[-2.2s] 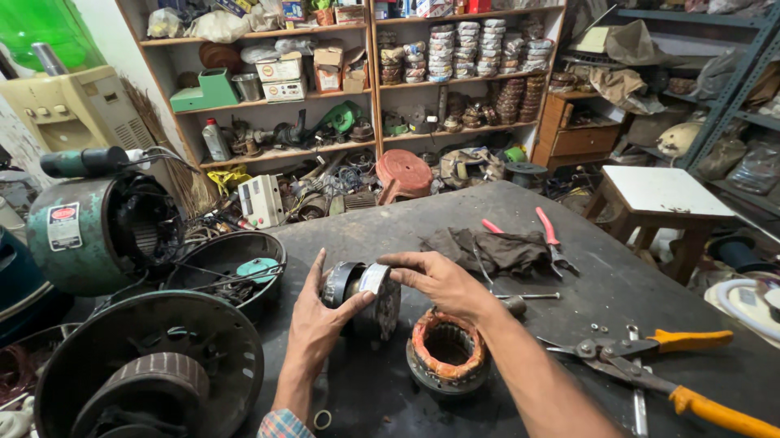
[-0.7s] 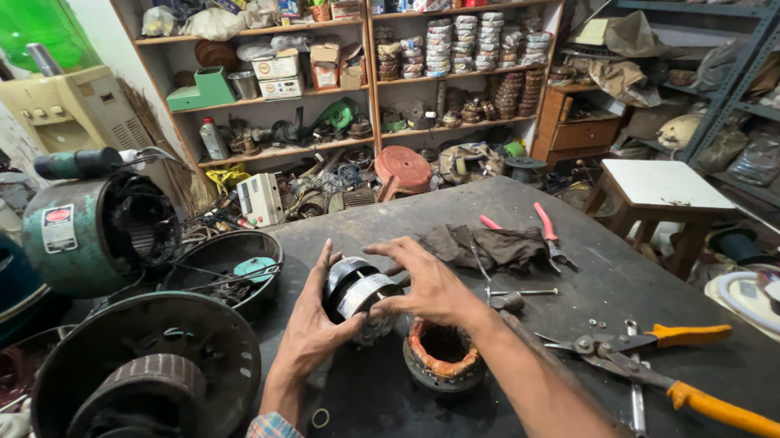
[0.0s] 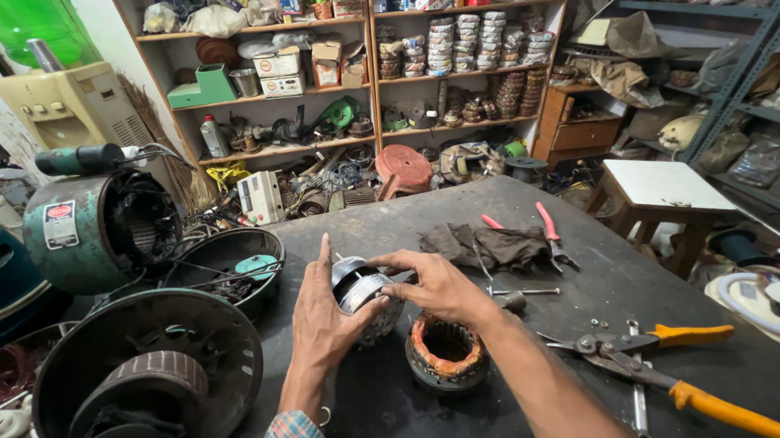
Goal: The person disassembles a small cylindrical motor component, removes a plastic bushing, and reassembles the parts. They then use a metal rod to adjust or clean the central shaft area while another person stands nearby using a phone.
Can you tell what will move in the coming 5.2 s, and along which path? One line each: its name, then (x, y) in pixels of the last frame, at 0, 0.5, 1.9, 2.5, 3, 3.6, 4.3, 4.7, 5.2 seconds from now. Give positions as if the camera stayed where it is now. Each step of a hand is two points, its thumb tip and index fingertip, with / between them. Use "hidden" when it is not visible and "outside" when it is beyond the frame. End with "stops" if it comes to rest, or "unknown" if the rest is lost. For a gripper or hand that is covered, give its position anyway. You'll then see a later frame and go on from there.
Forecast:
left hand: (384, 303)/(320, 235) (372, 318)/(323, 235) (321, 280)/(299, 239) (316, 282)/(299, 245) (319, 282)/(301, 251) (353, 292)/(332, 252) (371, 299)/(309, 232) (375, 297)/(310, 235) (369, 308)/(312, 232)
right hand: (384, 290)/(370, 262) (389, 319)/(373, 249) (367, 326)/(380, 254) (367, 326)/(379, 254) (368, 325)/(380, 254) (366, 318)/(388, 248) (376, 310)/(366, 248) (394, 282)/(395, 268) (380, 287)/(390, 281)

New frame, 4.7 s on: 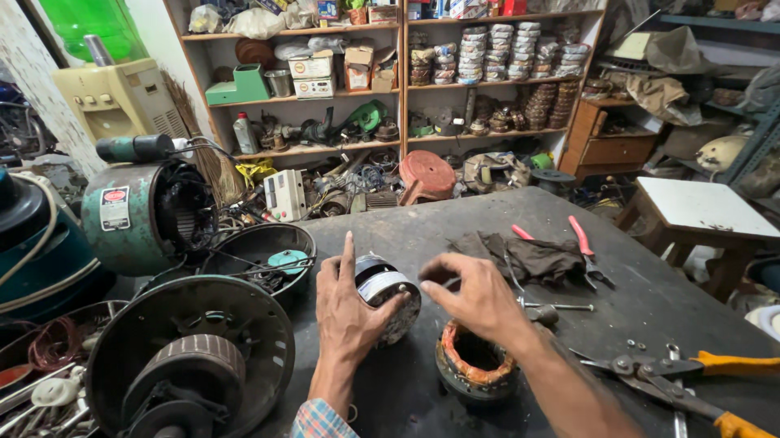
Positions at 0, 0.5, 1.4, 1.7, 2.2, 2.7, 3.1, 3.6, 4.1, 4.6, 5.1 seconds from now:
small cylindrical motor with white label: (386, 296) (385, 301) (382, 304) (386, 303) (383, 301) (389, 299) (389, 296) (382, 285) (378, 299) (382, 309) (415, 317)
long steel bolt: (400, 283) (406, 285) (404, 296) (415, 290) (414, 286) (423, 290) (428, 295) (421, 301) (415, 306) (476, 344) (451, 250)
left hand: (403, 299)/(343, 233) (398, 309)/(346, 231) (397, 307)/(347, 225) (402, 311)/(348, 226) (403, 310)/(344, 223) (412, 321)/(353, 223) (414, 318)/(357, 226) (400, 299)/(346, 235) (392, 305)/(343, 232) (396, 319)/(349, 228) (429, 347)/(397, 240)
right hand: (425, 285)/(426, 272) (411, 290)/(420, 284) (408, 299)/(419, 291) (418, 294)/(427, 286) (416, 290)/(429, 286) (425, 298)/(433, 292) (422, 302)/(432, 296) (415, 293)/(424, 278) (429, 325)/(445, 321) (476, 314)/(480, 311) (494, 231)/(475, 231)

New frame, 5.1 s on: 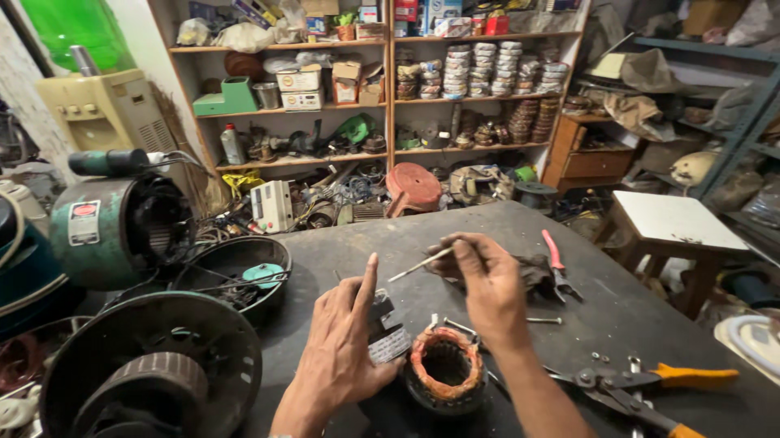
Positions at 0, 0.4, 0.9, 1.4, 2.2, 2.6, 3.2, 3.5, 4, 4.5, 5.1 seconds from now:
small cylindrical motor with white label: (384, 331) (383, 330) (383, 329) (383, 327) (355, 322) stops
long steel bolt: (420, 264) (399, 267) (379, 252) (363, 261) (345, 269) (354, 268) hidden hidden hidden (361, 289) hidden
left hand: (398, 360)/(367, 254) (395, 364)/(362, 255) (399, 357)/(363, 254) (399, 355)/(364, 252) (362, 334)/(322, 252) (362, 331)/(324, 253) (362, 333)/(326, 251) (365, 332)/(326, 252) (366, 337)/(325, 253) (364, 339)/(324, 253) (370, 333)/(332, 254)
right hand: (461, 246)/(444, 245) (431, 238)/(416, 243) (379, 208)/(376, 219) (351, 243)/(353, 241) (334, 256)/(334, 264) (346, 259)/(344, 264) (351, 262)/(349, 267) (350, 261)/(351, 266) (350, 261)/(348, 266) (347, 261)/(346, 267) (354, 261)/(352, 266)

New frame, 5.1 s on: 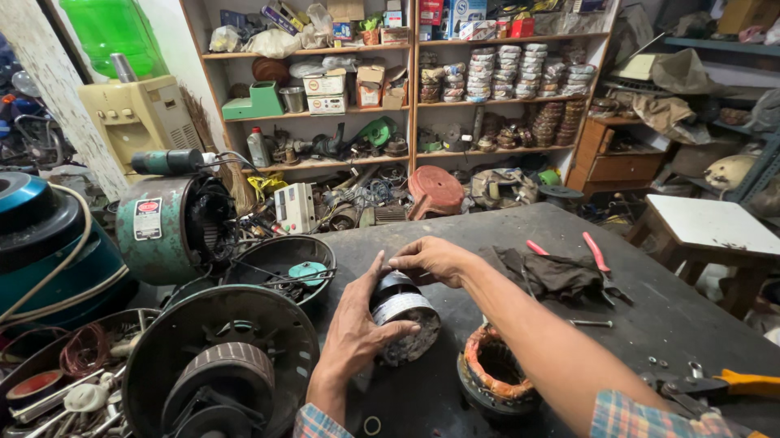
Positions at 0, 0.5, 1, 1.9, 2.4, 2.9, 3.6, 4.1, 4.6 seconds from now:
small cylindrical motor with white label: (403, 321) (400, 319) (382, 309) (380, 304) (383, 300) (384, 301) (390, 297) (400, 318) (402, 319)
left hand: (417, 332)/(376, 253) (407, 318)/(398, 281) (355, 276)/(360, 266) (406, 303)/(311, 255) (411, 307)/(327, 250) (410, 308)/(328, 250) (422, 315)/(346, 245) (400, 332)/(356, 252) (409, 328)/(371, 242)
right hand: (392, 261)/(389, 266) (387, 260)/(383, 267) (394, 260)/(390, 268) (407, 269)/(399, 273) (409, 270)/(401, 271) (410, 270)/(403, 270) (403, 264)/(393, 258) (433, 329)/(380, 256) (433, 317)/(398, 255)

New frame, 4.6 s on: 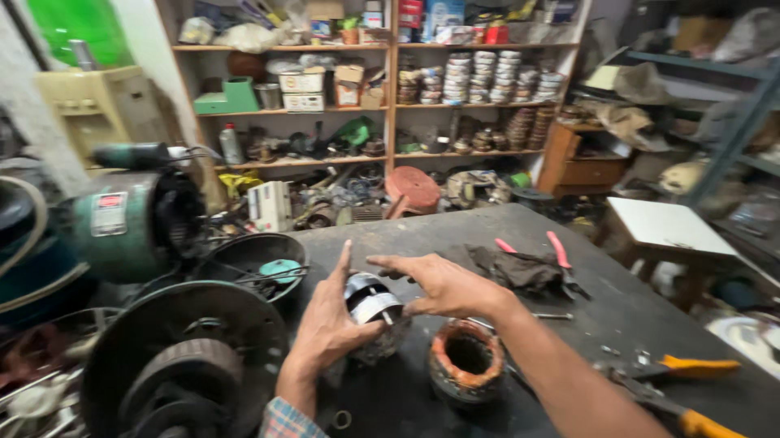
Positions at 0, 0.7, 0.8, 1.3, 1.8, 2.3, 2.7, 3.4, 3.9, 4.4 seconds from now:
long steel bolt: (385, 316) (390, 304) (392, 303) (401, 299) stops
left hand: (382, 324)/(345, 240) (387, 310)/(335, 240) (389, 308)/(335, 239) (396, 301)/(338, 243) stops
right hand: (405, 314)/(372, 253) (601, 349)/(600, 329) (600, 351)/(599, 336) (521, 307)/(514, 294) (415, 306)/(416, 286) (413, 303)/(415, 295) (408, 303)/(417, 299) (403, 296)/(422, 297) (408, 293)/(423, 301) (406, 314)/(419, 299)

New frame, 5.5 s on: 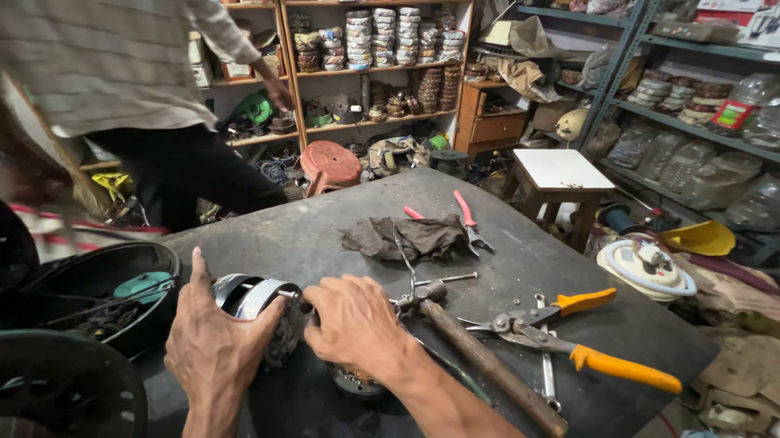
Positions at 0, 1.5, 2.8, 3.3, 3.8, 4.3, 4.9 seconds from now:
small cylindrical motor with white label: (260, 313) (237, 286) (197, 309) (188, 310) (201, 305) (262, 299) (262, 291)
long steel bolt: (284, 293) (156, 301) (106, 304) (90, 311) (113, 302) (188, 296) (177, 295)
long steel bolt: (446, 279) hidden (294, 289) (279, 316) (281, 312) (318, 301) hidden
left hand: (282, 299)/(192, 250) (172, 296)/(212, 260) (144, 308)/(211, 257) (131, 314)/(200, 256) (150, 313)/(208, 264) (192, 309)/(233, 273) (198, 306)/(233, 269)
right hand: (307, 320)/(310, 297) (389, 259)/(379, 240) (320, 305)/(310, 283) (302, 326)/(292, 309) (305, 320)/(293, 307) (328, 308)/(331, 290) (345, 285)/(334, 269)

